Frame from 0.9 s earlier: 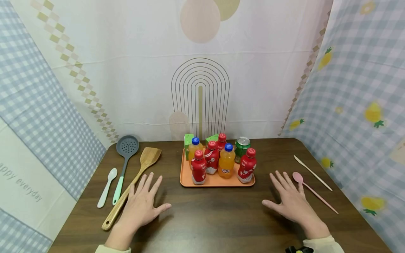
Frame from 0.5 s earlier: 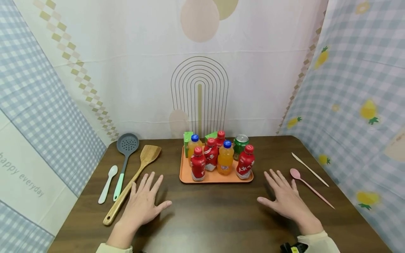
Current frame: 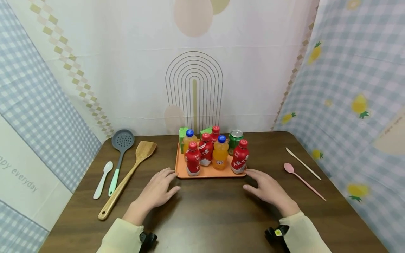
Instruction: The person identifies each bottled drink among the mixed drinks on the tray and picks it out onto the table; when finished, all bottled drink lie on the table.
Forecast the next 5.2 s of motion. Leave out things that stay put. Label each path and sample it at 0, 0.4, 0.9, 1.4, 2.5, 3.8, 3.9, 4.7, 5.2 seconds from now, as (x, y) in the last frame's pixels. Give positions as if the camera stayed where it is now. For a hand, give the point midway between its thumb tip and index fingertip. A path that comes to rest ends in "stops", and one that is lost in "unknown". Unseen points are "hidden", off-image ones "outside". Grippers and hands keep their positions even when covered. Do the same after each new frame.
orange tray: (212, 163) (212, 163) (212, 163) (212, 163) (201, 166) (189, 163) stops
red drink bottle: (193, 160) (193, 160) (193, 160) (193, 160) (183, 165) (183, 168) (184, 168) (188, 168) (188, 168)
red drink bottle: (240, 157) (240, 157) (240, 157) (240, 157) (231, 158) (219, 144) (218, 143) (217, 140) (217, 140)
orange soda bottle with blue cap: (220, 154) (220, 154) (220, 154) (220, 154) (210, 156) (202, 149) stops
orange soda bottle with blue cap: (189, 143) (189, 143) (189, 143) (189, 143) (177, 148) (170, 157) (171, 157) (173, 160) (173, 160)
left hand: (180, 180) (188, 178) (188, 178) (187, 178) (178, 185) (184, 190) (186, 190) (187, 194) (187, 194)
right hand: (245, 179) (241, 177) (240, 177) (241, 176) (232, 178) (225, 161) (225, 160) (224, 156) (209, 155)

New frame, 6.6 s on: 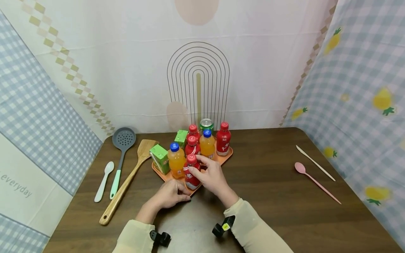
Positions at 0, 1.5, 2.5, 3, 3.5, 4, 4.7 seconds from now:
red drink bottle: (192, 173) (244, 156) stops
right hand: (192, 162) (246, 144) (246, 142) (246, 143) (246, 143) (246, 143) (244, 132)

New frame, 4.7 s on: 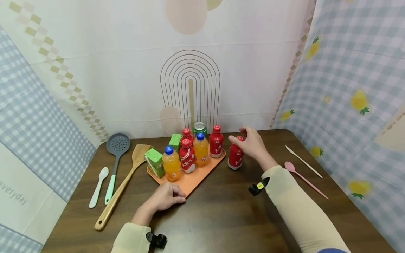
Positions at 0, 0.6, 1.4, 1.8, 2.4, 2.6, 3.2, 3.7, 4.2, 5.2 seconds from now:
red drink bottle: (216, 142) (216, 142) (217, 145) (219, 145) (232, 177) (244, 176) (259, 166) (257, 157) (254, 153) (254, 152)
right hand: (235, 133) (216, 127) (217, 133) (220, 135) (236, 162) (248, 163) (264, 152) (261, 144) (258, 139) (258, 138)

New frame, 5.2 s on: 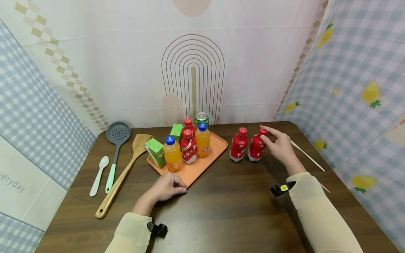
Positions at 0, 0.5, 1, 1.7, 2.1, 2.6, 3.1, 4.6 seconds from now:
orange soda bottle with blue cap: (202, 141) (202, 141) (202, 141) (202, 141) (202, 141) (202, 141) (202, 142) (204, 149)
right hand: (262, 131) (262, 132) (262, 131) (259, 123) (229, 127) (207, 127) (203, 127) (204, 135)

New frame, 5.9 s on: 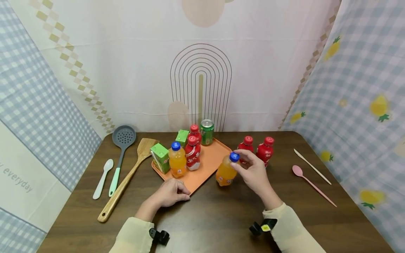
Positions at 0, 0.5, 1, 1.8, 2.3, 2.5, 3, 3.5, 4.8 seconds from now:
orange soda bottle with blue cap: (227, 170) (256, 173) (270, 172) (272, 171) stops
right hand: (235, 157) (263, 160) (276, 158) (280, 157) (279, 156) (278, 156) (279, 156) (279, 156) (276, 153)

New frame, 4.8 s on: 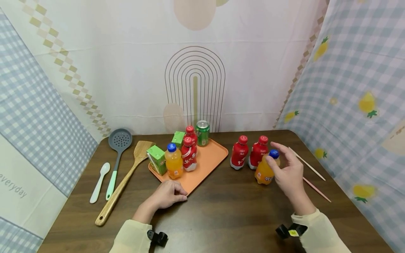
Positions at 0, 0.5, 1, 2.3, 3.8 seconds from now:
orange soda bottle with blue cap: (174, 162) (174, 162) (174, 162) (175, 165) (186, 175)
right hand: (270, 151) (240, 160) (196, 156) (172, 150) (184, 161)

